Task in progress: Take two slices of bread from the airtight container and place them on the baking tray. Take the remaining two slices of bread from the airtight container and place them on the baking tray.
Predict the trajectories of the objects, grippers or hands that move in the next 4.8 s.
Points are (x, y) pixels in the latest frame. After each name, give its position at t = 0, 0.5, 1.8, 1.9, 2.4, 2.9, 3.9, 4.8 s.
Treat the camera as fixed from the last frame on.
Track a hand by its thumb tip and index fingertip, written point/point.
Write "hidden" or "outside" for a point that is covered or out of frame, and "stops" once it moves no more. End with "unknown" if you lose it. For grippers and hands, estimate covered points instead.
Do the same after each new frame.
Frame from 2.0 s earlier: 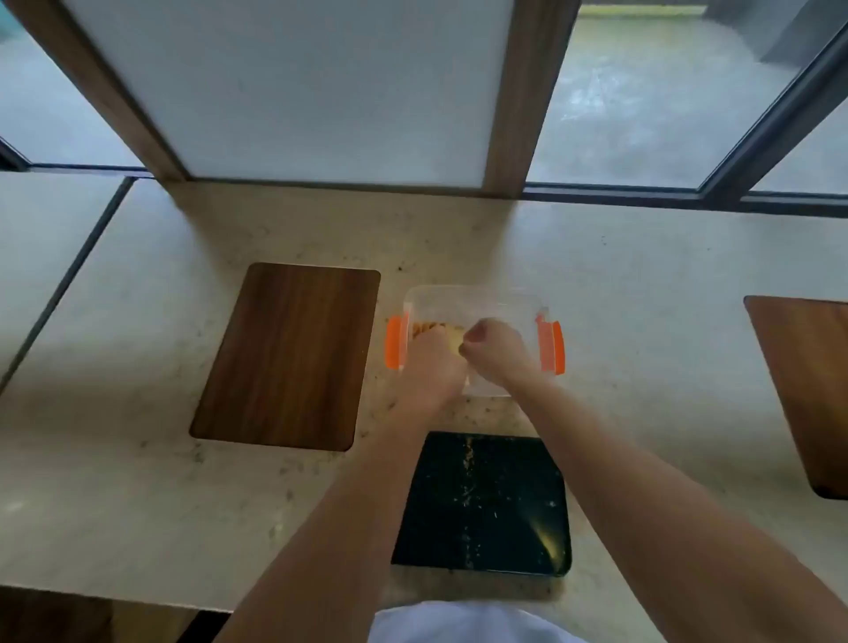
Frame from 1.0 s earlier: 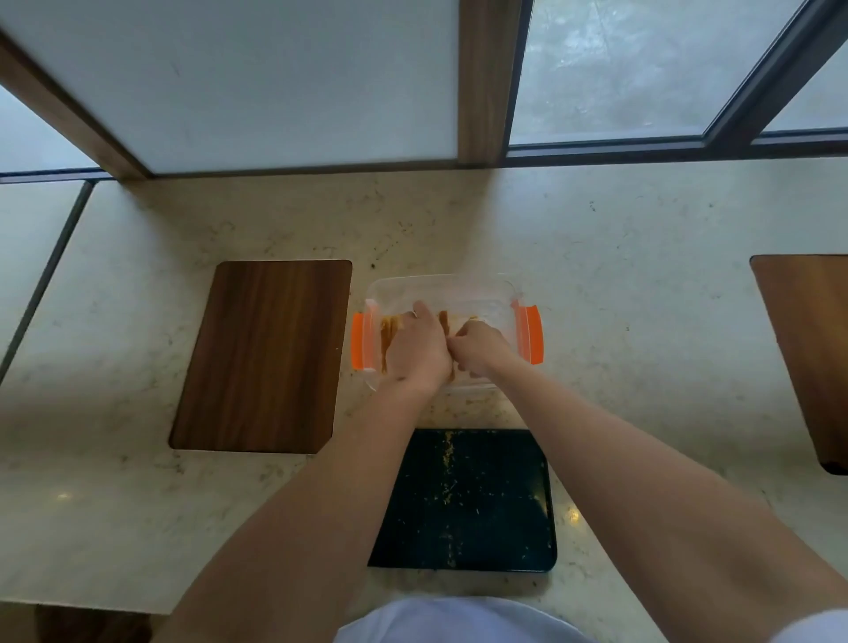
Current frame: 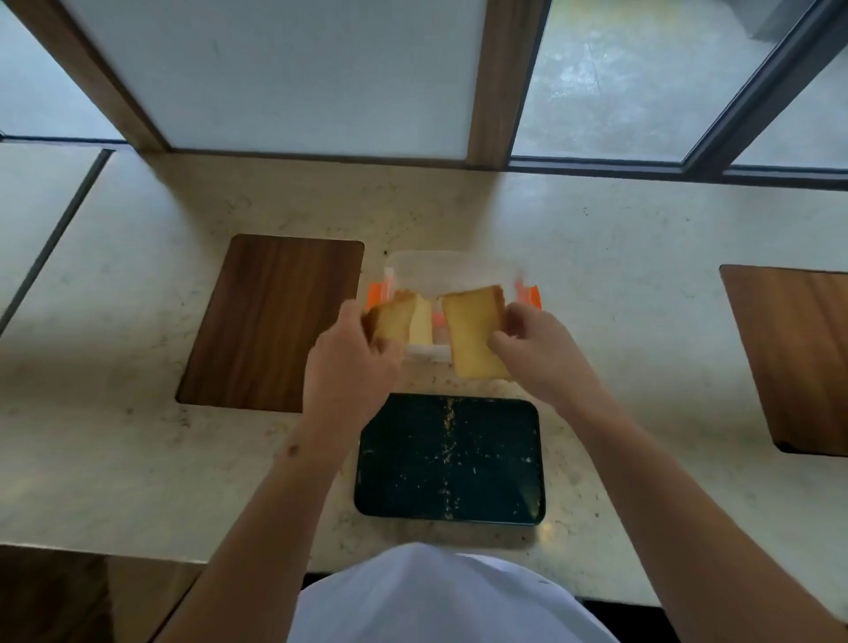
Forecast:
pale bread slice: (476, 331) (427, 437) (392, 420) (393, 420) (404, 416) stops
pale bread slice: (391, 322) (336, 473) (352, 465) (364, 459) (404, 454) (404, 477) (399, 492) (399, 492)
pale bread slice: (420, 321) (420, 321) (420, 321) (420, 321) (420, 321) (420, 321) (420, 321) (423, 292)
left hand: (392, 337)/(379, 325) (325, 473)/(315, 469) (337, 459)/(330, 447) (341, 461)/(336, 444) (387, 467)/(378, 430) (371, 485)/(364, 463) (422, 326)/(419, 310) (450, 281)/(415, 284)
right hand: (490, 335)/(486, 334) (431, 431)/(438, 416) (402, 445)/(401, 397) (395, 427)/(409, 399) (429, 471)/(427, 474) (430, 467)/(431, 468) (442, 321)/(437, 326) (432, 312)/(433, 327)

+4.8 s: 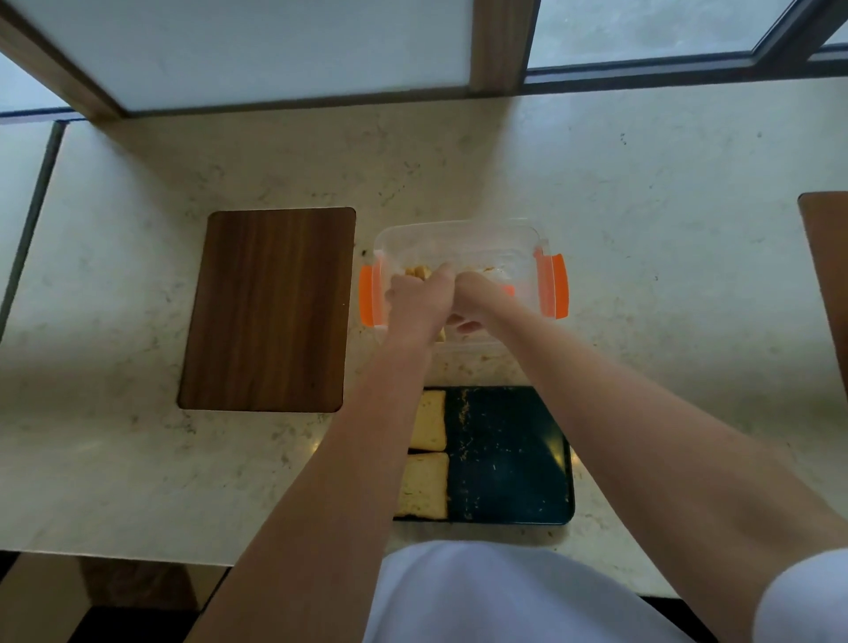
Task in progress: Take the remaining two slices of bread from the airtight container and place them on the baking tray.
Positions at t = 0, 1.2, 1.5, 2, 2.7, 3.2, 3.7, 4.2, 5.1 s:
brown bread heel slice: hidden (470, 277) (510, 272) (536, 293) (526, 438) (519, 460) (508, 414) (522, 419) (525, 424)
pale bread slice: (421, 274) (441, 278) (434, 281) (436, 293) (424, 471) (422, 478) (427, 485) (432, 488) (519, 504)
left hand: (449, 266)/(411, 267) (454, 270)/(443, 268) (420, 280)/(422, 286) (420, 284)/(408, 281) (406, 458)/(411, 454) (406, 463)/(412, 456) (412, 464)/(415, 460) (416, 467)/(417, 460) (482, 473)/(481, 464)
right hand: (435, 295)/(438, 312) (468, 275)/(469, 270) (531, 266)/(518, 270) (559, 291)/(546, 287) (541, 439)/(534, 430) (533, 455)/(528, 452) (508, 450)/(518, 396) (542, 454)/(525, 403) (543, 480)/(542, 462)

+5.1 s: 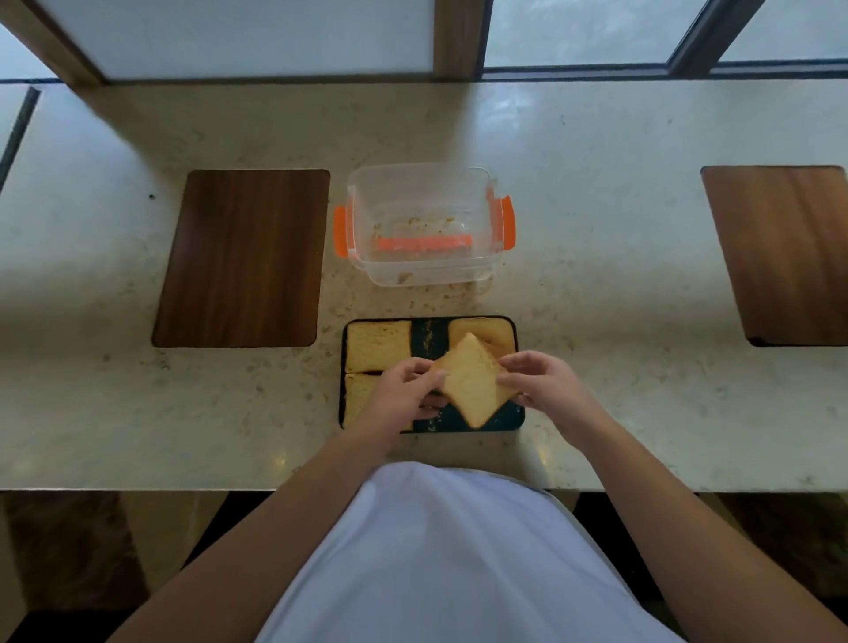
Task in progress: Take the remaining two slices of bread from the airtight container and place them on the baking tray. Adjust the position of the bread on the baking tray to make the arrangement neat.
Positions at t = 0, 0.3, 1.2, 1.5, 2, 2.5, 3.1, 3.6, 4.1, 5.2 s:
pale bread slice: (363, 396) (363, 396) (363, 396) (363, 396) (363, 396) (363, 396) (363, 396) (368, 399) (382, 400) (385, 397)
pale bread slice: (473, 379) (483, 387) (486, 397) stops
left hand: (443, 374)/(442, 370) (462, 396)/(455, 411) (457, 392)/(466, 370) (465, 401)/(462, 388) (380, 376)/(384, 366) (356, 354)/(356, 343) (369, 352)/(372, 350) (338, 390)/(345, 377) (353, 391)/(360, 385) (367, 355)/(363, 345)
right hand: (496, 378)/(495, 366) (500, 367)/(495, 353) (510, 406)/(509, 376) (508, 406)/(508, 382) (459, 372)/(459, 364) (405, 363)/(416, 347) (414, 360)/(424, 349) (410, 394)/(423, 393) (418, 398)/(430, 401) (412, 367)/(421, 360)

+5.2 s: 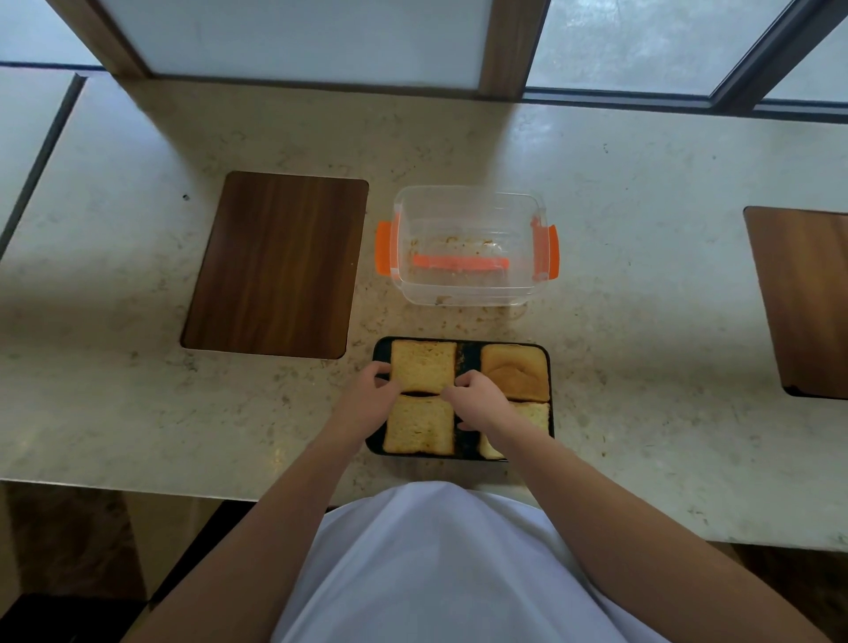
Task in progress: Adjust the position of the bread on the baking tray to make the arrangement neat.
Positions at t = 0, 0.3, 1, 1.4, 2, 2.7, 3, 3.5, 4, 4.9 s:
pale bread slice: (523, 426) (523, 426) (523, 426) (523, 426) (523, 426) (523, 426) (523, 432) (513, 433) stops
left hand: (400, 376)/(394, 364) (391, 377)/(385, 366) (458, 370)/(459, 353) (502, 380)/(492, 359) (495, 379)/(484, 357) (480, 391)/(473, 374) (478, 405)/(475, 396) (474, 409)/(474, 409) (473, 393)/(458, 379) (490, 389)/(470, 375)
right hand: (445, 392)/(452, 384) (436, 391)/(445, 383) (522, 386)/(528, 374) (543, 400)/(550, 384) (545, 394)/(546, 388) (534, 401)/(539, 389) (540, 411)/(543, 402) (533, 420)/(534, 420) (529, 401)/(539, 386) (529, 395)/(535, 384)

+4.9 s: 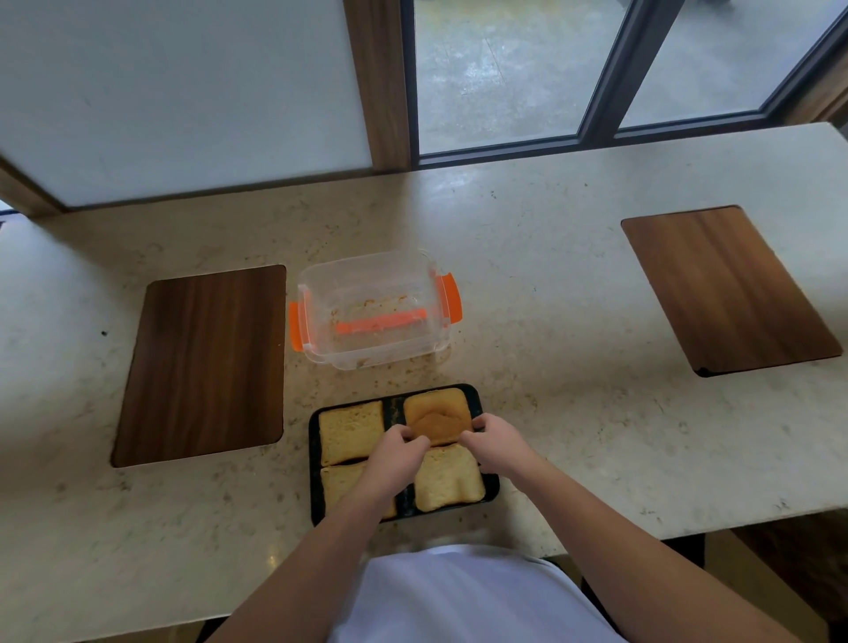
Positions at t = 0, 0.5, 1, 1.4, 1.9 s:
left hand: (424, 438)/(408, 427) (424, 440)/(410, 429) (425, 439)/(416, 431) (426, 446)/(414, 433) (426, 450)/(421, 440)

